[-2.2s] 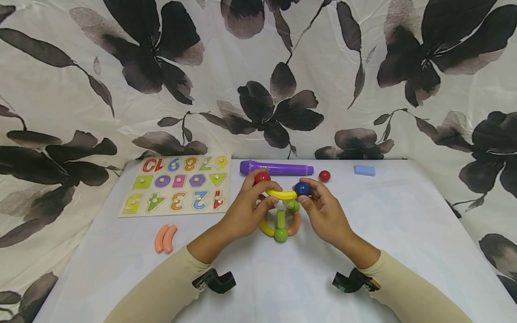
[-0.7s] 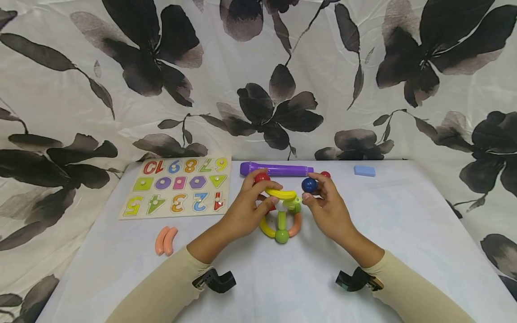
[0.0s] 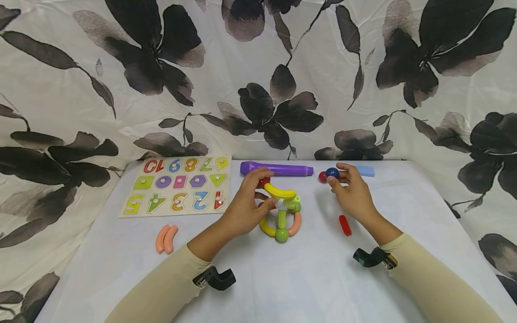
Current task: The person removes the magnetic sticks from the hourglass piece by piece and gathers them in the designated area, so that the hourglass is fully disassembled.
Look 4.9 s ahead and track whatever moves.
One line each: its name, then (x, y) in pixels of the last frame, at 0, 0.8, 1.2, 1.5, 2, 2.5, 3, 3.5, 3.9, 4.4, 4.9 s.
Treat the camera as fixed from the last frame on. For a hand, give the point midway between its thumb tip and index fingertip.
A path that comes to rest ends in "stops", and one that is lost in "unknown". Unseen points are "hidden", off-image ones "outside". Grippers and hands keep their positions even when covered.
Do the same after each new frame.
blue magnetic ball: (332, 174) (343, 174) (341, 175) (338, 176) stops
red magnetic ball: (263, 181) (261, 180) (262, 180) (263, 179) (264, 178) (265, 179) (267, 178) (266, 178) (270, 175) (277, 171) (283, 170)
left hand: (266, 187) (259, 181) (259, 181) (258, 180) (258, 180) (258, 179) (259, 177) (256, 175) (259, 176) (261, 184) (272, 197)
right hand: (324, 171) (336, 173) (333, 174) (329, 175) (329, 175) (324, 157) (272, 168) (259, 179) (263, 178) (268, 175) (274, 173)

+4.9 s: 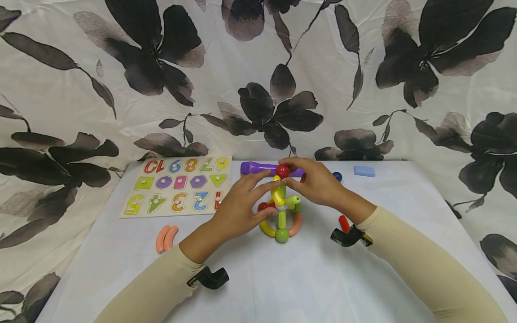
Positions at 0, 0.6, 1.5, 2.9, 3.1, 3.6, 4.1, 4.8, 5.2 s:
yellow curved magnetic stick: (276, 192) (276, 192) (277, 191) (237, 210) (225, 215) (204, 229) (189, 234) (176, 239) (176, 240)
left hand: (272, 197) (275, 199) (276, 201) (236, 210) (223, 218) (201, 231) (187, 235) (176, 240) (177, 239)

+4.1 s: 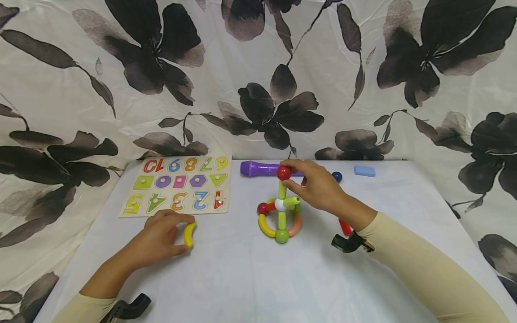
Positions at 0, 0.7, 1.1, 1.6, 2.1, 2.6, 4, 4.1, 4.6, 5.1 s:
yellow curved magnetic stick: (188, 234) (175, 239) stops
red magnetic ball: (284, 173) (283, 172) (283, 172) (283, 172) (282, 173) (280, 173) (301, 161) (306, 161) (328, 163) (346, 171)
left hand: (187, 235) (176, 240) (176, 239) (220, 220) (261, 201) (275, 192) stops
right hand: (275, 174) (275, 175) (276, 175) (276, 175) (274, 174) (272, 174) (293, 163) (298, 163) (320, 163) (339, 171)

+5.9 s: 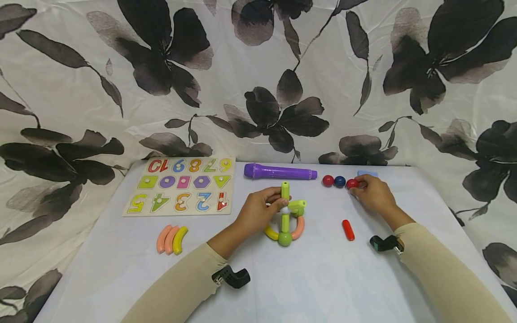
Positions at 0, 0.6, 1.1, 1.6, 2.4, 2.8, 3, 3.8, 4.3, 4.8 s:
light green straight magnetic stick: (297, 205) (297, 205) (297, 205) (297, 205) (313, 196) (334, 195) (342, 196) (357, 219) (356, 228) (356, 230)
right hand: (345, 185) (328, 180) (296, 204) (289, 205) (306, 191) (326, 193) (332, 195) (346, 220) (343, 229) (340, 219)

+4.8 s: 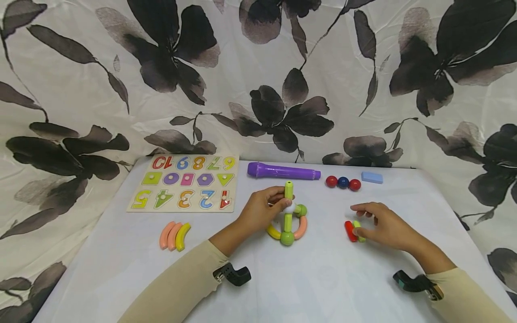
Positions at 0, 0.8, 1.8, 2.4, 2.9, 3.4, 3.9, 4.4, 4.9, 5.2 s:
light green straight magnetic stick: (288, 190) (288, 190) (289, 190) (316, 189) (346, 194) (362, 206) (368, 222) (365, 229) stops
left hand: (283, 195) (281, 205) (281, 206) (282, 206) (281, 206) (281, 206) (281, 206) (281, 206) (278, 206) (274, 218)
right hand: (343, 220) (295, 195) (279, 189) (306, 188) (336, 195) (352, 206) (355, 223) (353, 231) (346, 215) (319, 205)

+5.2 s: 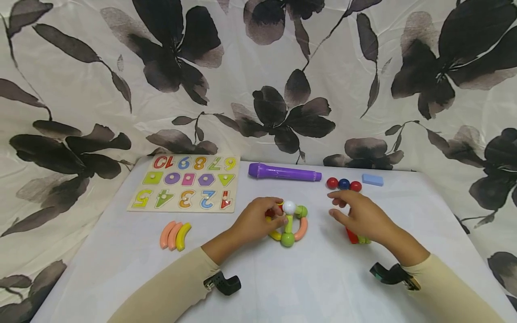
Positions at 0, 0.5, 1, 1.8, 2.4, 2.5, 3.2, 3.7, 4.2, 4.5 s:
white magnetic ball: (289, 207) (289, 207) (288, 206) (287, 206) (304, 185) (308, 184) (348, 180) (368, 181) (371, 188) (368, 187)
right hand: (320, 206) (279, 208) (276, 207) (277, 207) (291, 185) (296, 184) (339, 181) (358, 180) (361, 187) (358, 187)

